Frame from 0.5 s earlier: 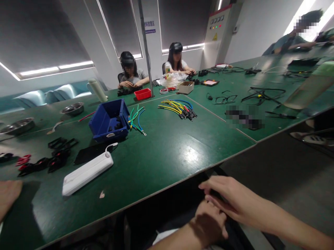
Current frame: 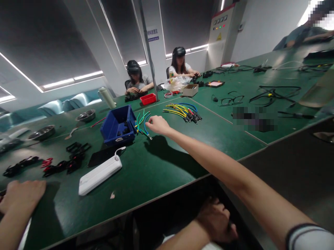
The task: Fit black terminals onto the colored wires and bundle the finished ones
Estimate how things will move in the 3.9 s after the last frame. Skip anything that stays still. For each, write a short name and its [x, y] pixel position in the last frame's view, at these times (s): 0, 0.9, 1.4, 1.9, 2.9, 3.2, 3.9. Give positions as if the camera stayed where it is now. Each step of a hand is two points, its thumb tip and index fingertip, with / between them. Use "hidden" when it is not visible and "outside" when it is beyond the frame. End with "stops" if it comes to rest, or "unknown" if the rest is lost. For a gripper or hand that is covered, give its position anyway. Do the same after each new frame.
blue wire: [144, 125] [146, 125] [149, 126] [159, 119] [162, 118] [163, 117] [160, 114]
small black terminal: hidden hidden hidden hidden [143, 132] [148, 136] [150, 136]
left hand: [237, 233]/[228, 220] [127, 113]/[117, 123] [127, 134]/[126, 134] [128, 131]/[127, 131] [147, 133]/[144, 131] [151, 136]/[150, 136] [152, 137]/[154, 135]
right hand: [148, 124]/[150, 126] [153, 133]/[156, 131] [154, 133]/[158, 134] [160, 124]/[161, 127] stops

